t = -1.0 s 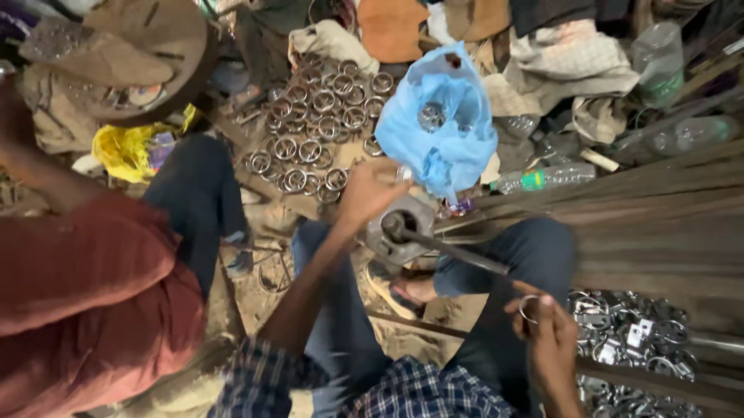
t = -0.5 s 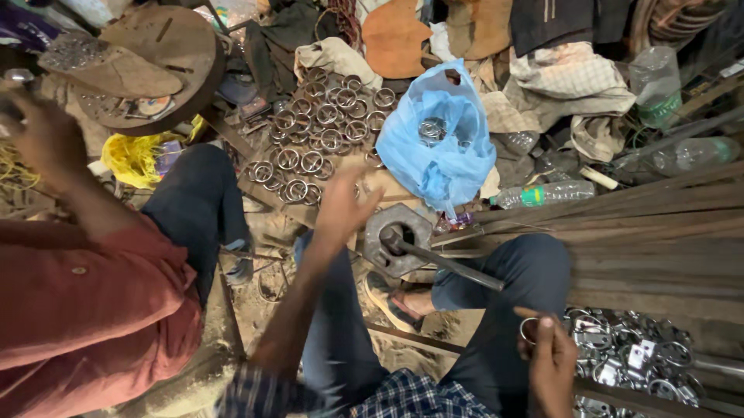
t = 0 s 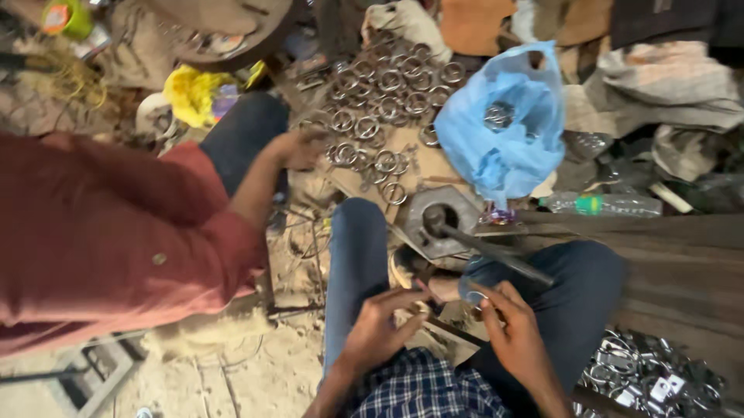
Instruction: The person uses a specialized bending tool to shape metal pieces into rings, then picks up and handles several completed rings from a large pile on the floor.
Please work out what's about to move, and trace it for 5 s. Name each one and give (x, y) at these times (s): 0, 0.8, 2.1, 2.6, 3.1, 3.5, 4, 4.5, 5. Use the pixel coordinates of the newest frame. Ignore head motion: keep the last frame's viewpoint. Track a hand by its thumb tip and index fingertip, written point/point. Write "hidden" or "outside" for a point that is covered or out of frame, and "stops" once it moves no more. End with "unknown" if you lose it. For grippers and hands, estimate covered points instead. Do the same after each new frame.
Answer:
shiny metal ring: (478, 300) (390, 285) (396, 278) (391, 280) (393, 278) (393, 276) (395, 276) (390, 268) (394, 266)
metal ring with thin rod handle: hidden (406, 137) (405, 125) (406, 128) (407, 128) (406, 128) (407, 132) (424, 158) (441, 248)
left hand: (424, 319)/(426, 299) (392, 286)/(393, 279) (391, 282)/(393, 274) (389, 284)/(391, 276) (391, 282)/(394, 275) (390, 280)/(392, 273) (391, 279)/(392, 272) (382, 276)/(382, 272) (387, 273)/(385, 266)
right hand: (483, 304)/(473, 288) (476, 237)/(478, 231) (447, 130)/(445, 126) (441, 124)/(441, 123) (445, 117)/(437, 116) (444, 116)/(433, 116) (444, 127)/(444, 127) (467, 183)/(464, 183) (459, 286)/(454, 284)

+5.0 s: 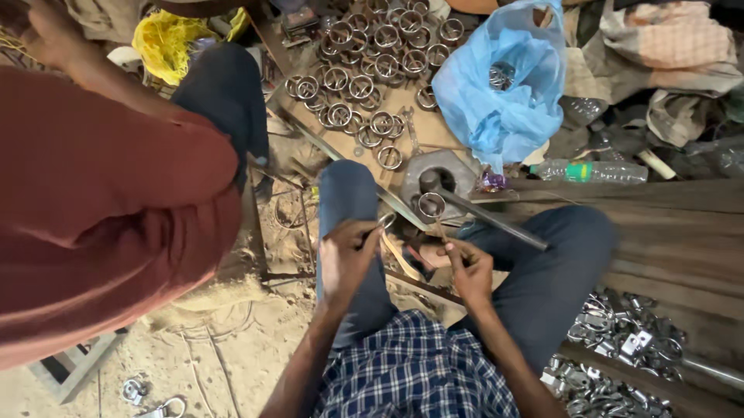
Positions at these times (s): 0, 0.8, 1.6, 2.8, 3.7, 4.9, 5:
shiny metal ring: (386, 223) (426, 208) stops
left hand: (379, 230)/(377, 224) (420, 216)/(421, 214) stops
right hand: (449, 246)/(443, 244) (439, 255)/(441, 245) (440, 254)/(440, 240) (438, 247)/(436, 238) (433, 247)/(435, 237) (435, 239)/(437, 231) (435, 236)/(434, 232)

